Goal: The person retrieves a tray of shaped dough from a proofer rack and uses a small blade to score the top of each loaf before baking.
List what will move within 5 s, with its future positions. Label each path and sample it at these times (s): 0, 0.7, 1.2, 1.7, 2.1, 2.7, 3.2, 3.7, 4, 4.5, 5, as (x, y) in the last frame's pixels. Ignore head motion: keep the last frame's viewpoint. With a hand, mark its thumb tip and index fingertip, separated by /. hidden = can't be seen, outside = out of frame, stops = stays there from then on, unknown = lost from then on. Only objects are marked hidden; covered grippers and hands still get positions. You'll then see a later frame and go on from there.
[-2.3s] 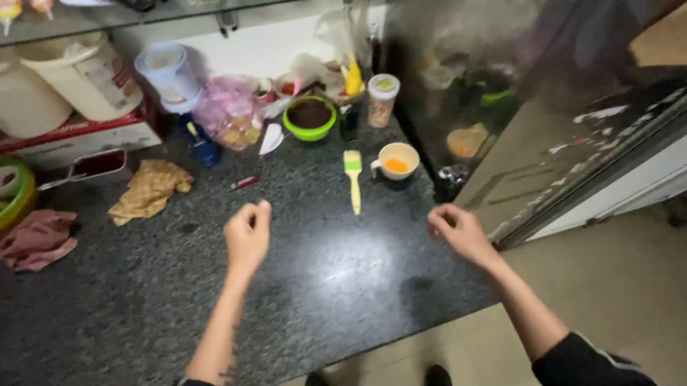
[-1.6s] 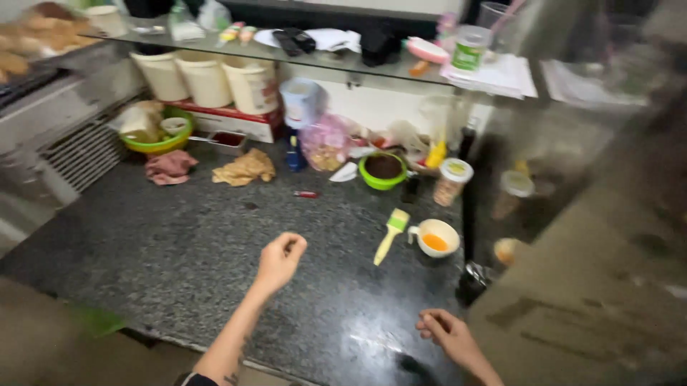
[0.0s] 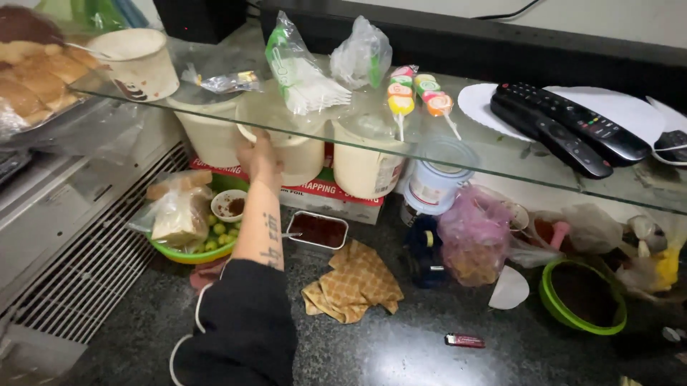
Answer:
cream plastic tub: (288, 139) (351, 382) outside outside outside (280, 159) (287, 142) stops
bunch of keys with red strap: hidden outside outside outside outside outside (453, 382) outside outside outside outside
left hand: (270, 130)/(258, 136) outside outside outside outside (249, 174)/(248, 179) (269, 123)/(267, 130) (347, 276)/(343, 267) outside outside outside

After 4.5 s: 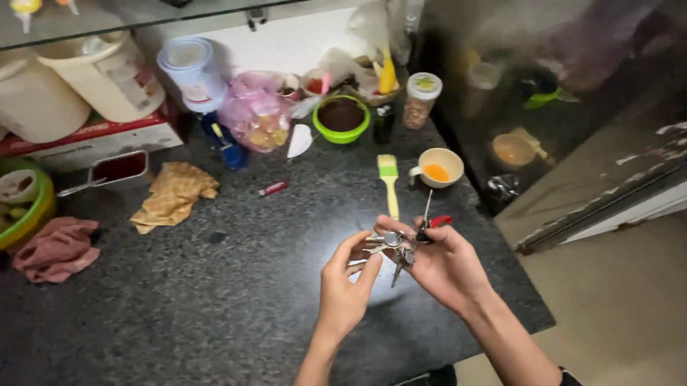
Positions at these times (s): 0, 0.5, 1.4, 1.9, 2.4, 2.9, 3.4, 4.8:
bunch of keys with red strap: (399, 246) (542, 254) (512, 260) (498, 251) (511, 244) (508, 244) (517, 236) (483, 246)
left hand: (377, 257)/(372, 234) (559, 296)/(537, 272) (509, 251)/(511, 249) (495, 255)/(492, 246) (492, 240)/(489, 225) (498, 243)/(495, 241) (512, 240)/(515, 233) (478, 234)/(481, 243)
right hand: (425, 231)/(419, 228) (578, 239)/(581, 241) (524, 236)/(518, 240) (510, 223)/(504, 232) (536, 214)/(518, 215) (534, 218)/(507, 213) (542, 218)/(520, 208) (506, 255)/(484, 224)

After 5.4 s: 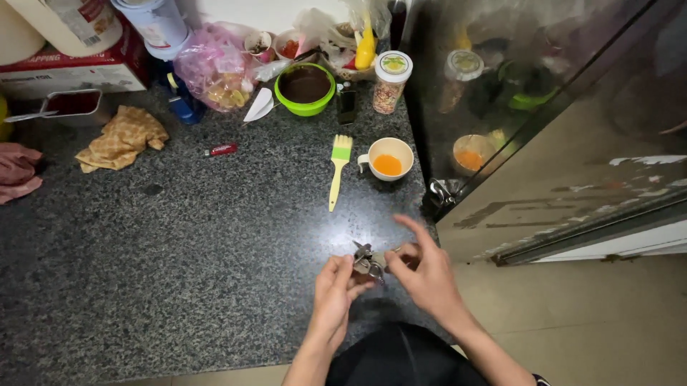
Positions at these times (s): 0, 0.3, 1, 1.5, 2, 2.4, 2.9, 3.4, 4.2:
bunch of keys with red strap: (367, 264) (370, 270) (387, 263) (380, 234) (382, 225) (381, 215) (401, 214) (372, 241) (377, 231)
black padlock: (432, 205) (432, 205) (432, 205) (432, 205) (432, 205) (413, 201) (420, 201) stops
left hand: (348, 257)/(354, 268) (351, 265)/(348, 264) (398, 256)/(401, 260) (386, 225)/(389, 237) (392, 221)/(396, 229) (390, 209)/(395, 216) (406, 203)/(405, 216) (414, 215)/(406, 225) (416, 214)/(412, 220)
right hand: (386, 254)/(391, 217) (388, 257)/(388, 257) (396, 232)/(404, 242) (418, 218)/(416, 222) (421, 210)/(439, 212) (401, 186)/(425, 193) (422, 182)/(417, 205) (422, 179)/(417, 203) (420, 172)/(422, 197)

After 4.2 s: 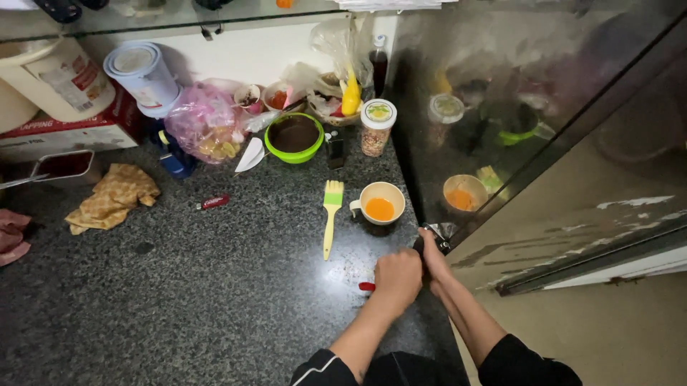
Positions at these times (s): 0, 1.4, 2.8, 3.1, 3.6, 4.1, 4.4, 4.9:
bunch of keys with red strap: (376, 283) (414, 302) (283, 260) (268, 228) (268, 210) (280, 202) (287, 201) (300, 186)
black padlock: (419, 246) (422, 253) outside outside stops
left hand: (413, 263)/(410, 269) (425, 265)/(425, 255) (272, 241)/(285, 254) (258, 215)/(266, 236) (296, 189)/(293, 188) (313, 188)/(313, 175) (313, 189)/(316, 170) (385, 230)/(387, 219)
right hand: (414, 222)/(418, 243) (416, 255)/(419, 240) outside outside outside (388, 234)/(386, 231) (395, 257)/(392, 254) (472, 272)/(466, 260)

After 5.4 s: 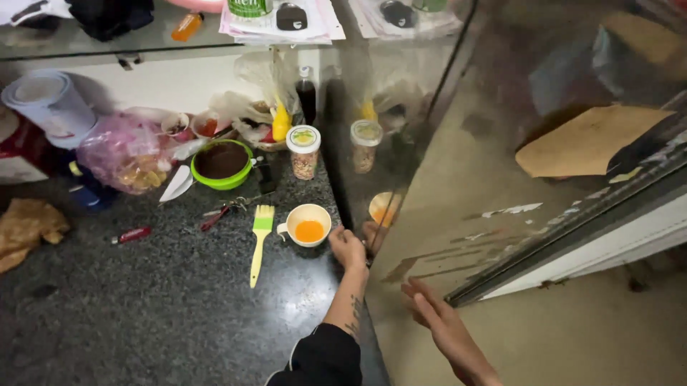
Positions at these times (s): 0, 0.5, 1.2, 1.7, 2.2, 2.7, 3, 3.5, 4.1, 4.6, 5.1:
steel proofer cabinet door: (537, 172) (518, 167) (608, 222) (671, 319) (663, 295) (610, 249) stops
metal tray of shaped dough loaves: hidden hidden (431, 248) (431, 248) (431, 248) (431, 248) (431, 248) (434, 250) (439, 255) (450, 269) (454, 293)
left hand: (344, 232)/(340, 226) (336, 250)/(338, 249) (415, 343)/(403, 331) outside outside (442, 339)/(440, 333) (416, 293)/(407, 295) (405, 259)/(399, 265) (413, 277)/(407, 284) (428, 383)/(425, 381) outside
right hand: (418, 292)/(409, 280) (438, 301)/(426, 295) (505, 382)/(569, 352) outside outside (607, 330)/(602, 316) (503, 266)/(497, 272) (472, 241)/(464, 251) (486, 261)/(471, 270) (530, 346)/(513, 346) outside

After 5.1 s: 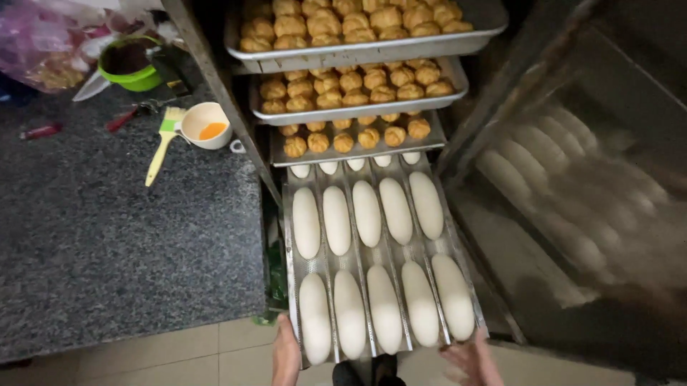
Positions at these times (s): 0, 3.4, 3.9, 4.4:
metal tray of shaped dough loaves: (367, 220) (77, 276) (69, 264) (29, 246)
right hand: (482, 329)/(454, 336) (171, 325)/(182, 336) (130, 331)/(142, 344) (125, 318)/(156, 308)

